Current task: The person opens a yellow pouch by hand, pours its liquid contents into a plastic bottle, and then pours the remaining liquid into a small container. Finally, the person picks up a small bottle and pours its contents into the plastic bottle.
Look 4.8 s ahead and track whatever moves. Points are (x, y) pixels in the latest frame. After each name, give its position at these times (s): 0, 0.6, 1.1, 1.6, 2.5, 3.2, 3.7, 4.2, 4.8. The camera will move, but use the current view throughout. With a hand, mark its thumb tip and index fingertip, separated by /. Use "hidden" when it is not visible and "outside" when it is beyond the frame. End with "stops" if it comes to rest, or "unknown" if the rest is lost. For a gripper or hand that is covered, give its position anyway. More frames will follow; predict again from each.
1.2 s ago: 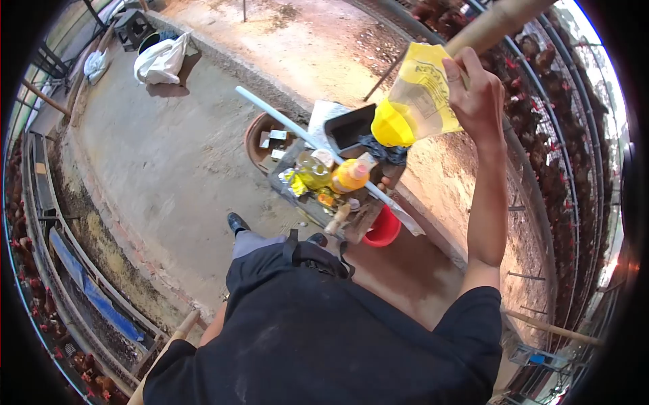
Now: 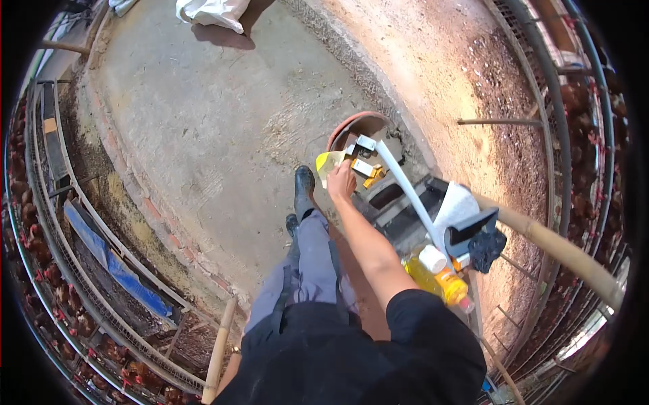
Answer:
yellow plastic pouch: (329, 165) (321, 133) (323, 134) stops
small white bottle cap: hidden hidden hidden hidden (433, 282) (413, 334) (359, 352) (438, 293) (435, 287)
left hand: (258, 302)/(257, 303) (267, 278)/(272, 286) (264, 294)/(270, 301) (247, 284)/(251, 285) (377, 328)/(382, 317) (423, 306)/(446, 288) (426, 304)/(439, 287) (426, 301)/(438, 285) (422, 295)/(434, 280)
right hand: (335, 165)/(342, 167) (322, 131)/(327, 134) (324, 139)/(334, 144) (316, 246)/(319, 252) (438, 294)/(442, 293) (428, 350)/(429, 346) (367, 364)/(369, 365) (445, 320)/(453, 312) (441, 310)/(448, 305)

